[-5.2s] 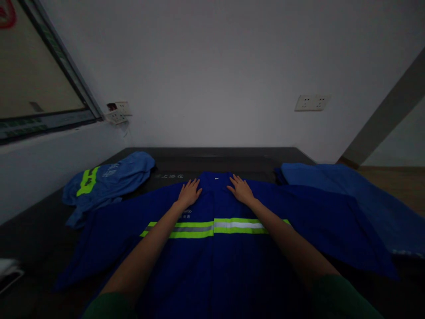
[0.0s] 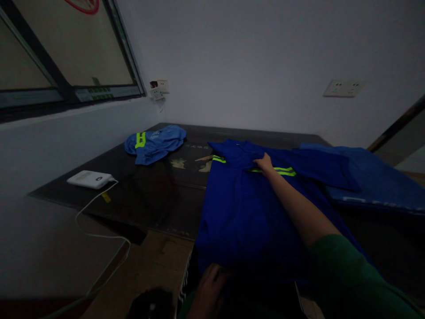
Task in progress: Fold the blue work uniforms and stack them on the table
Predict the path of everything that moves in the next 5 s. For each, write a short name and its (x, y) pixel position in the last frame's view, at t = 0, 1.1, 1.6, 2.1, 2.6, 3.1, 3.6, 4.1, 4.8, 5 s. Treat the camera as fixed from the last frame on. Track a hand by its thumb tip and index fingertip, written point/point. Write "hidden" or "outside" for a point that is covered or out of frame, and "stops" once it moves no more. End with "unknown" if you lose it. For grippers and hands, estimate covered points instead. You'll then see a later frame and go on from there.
dark blue work jacket with reflective stripes: (249, 197) (243, 207) (245, 206) (252, 205) (251, 199) (251, 199) (245, 198) (242, 198) (245, 200) (245, 201)
left hand: (214, 297)/(235, 272) (183, 274)/(187, 269) (188, 285)/(187, 273) (210, 264)/(216, 249) (221, 259)/(237, 229) (223, 198)/(230, 193) unknown
right hand: (253, 160)/(257, 153) (211, 161)/(209, 162) (211, 161)/(209, 161) (220, 172)/(222, 163) (219, 177)/(220, 168) (220, 185)/(219, 175) (249, 161)/(247, 157) (251, 161)/(252, 157) (262, 158)/(258, 153) (261, 166)/(257, 160)

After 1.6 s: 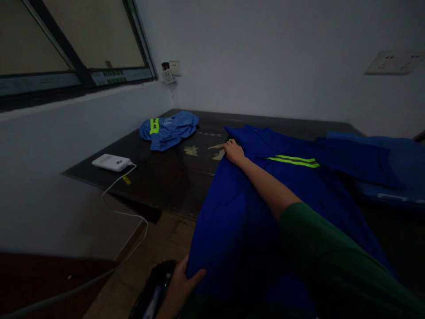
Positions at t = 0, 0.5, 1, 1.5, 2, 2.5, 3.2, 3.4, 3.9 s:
dark blue work jacket with reflective stripes: (259, 197) (267, 196) (266, 190) (266, 190) (259, 189) (254, 188) (257, 191) (257, 191) (253, 190)
left hand: (204, 265)/(202, 253) (225, 249)/(232, 236) (236, 245)/(254, 219) (242, 187)/(250, 182) unknown
right hand: (226, 149)/(223, 149) (235, 160)/(237, 152) (234, 166)/(235, 157) (235, 174)/(234, 164) (268, 150)/(265, 146) (268, 151)/(270, 146) (282, 147)/(277, 142) (280, 156)/(276, 150) (263, 157)/(263, 151)

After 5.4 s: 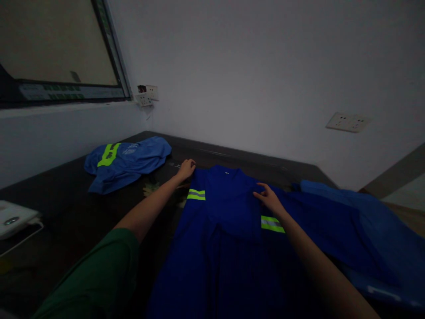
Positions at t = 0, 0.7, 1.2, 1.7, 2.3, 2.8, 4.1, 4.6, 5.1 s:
dark blue work jacket with reflective stripes: (232, 239) (235, 242) (231, 239) (229, 237) (237, 242) (238, 243) (238, 251) (239, 257) (239, 259)
left hand: (196, 167)/(198, 166) (194, 168)/(193, 166) (195, 220)/(185, 219) (191, 218)/(192, 212) (208, 243)/(213, 216) (217, 247)/(221, 220) (216, 179)/(217, 171) (207, 227)/(218, 220) (217, 228)/(219, 225)
right hand: (253, 193)/(255, 186) (256, 195)/(253, 191) (197, 172)/(200, 170) (200, 170)/(204, 171) (229, 175)/(230, 172) (257, 192)/(257, 186) (260, 227)/(257, 222) (223, 228)/(218, 222) (222, 230)/(218, 233)

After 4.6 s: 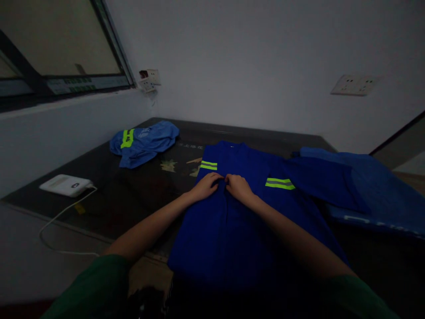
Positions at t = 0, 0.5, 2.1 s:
dark blue work jacket with reflective stripes: (242, 204) (243, 205) (243, 220)
left hand: (216, 185)/(225, 180) (224, 184)/(226, 182) (174, 309)/(180, 283)

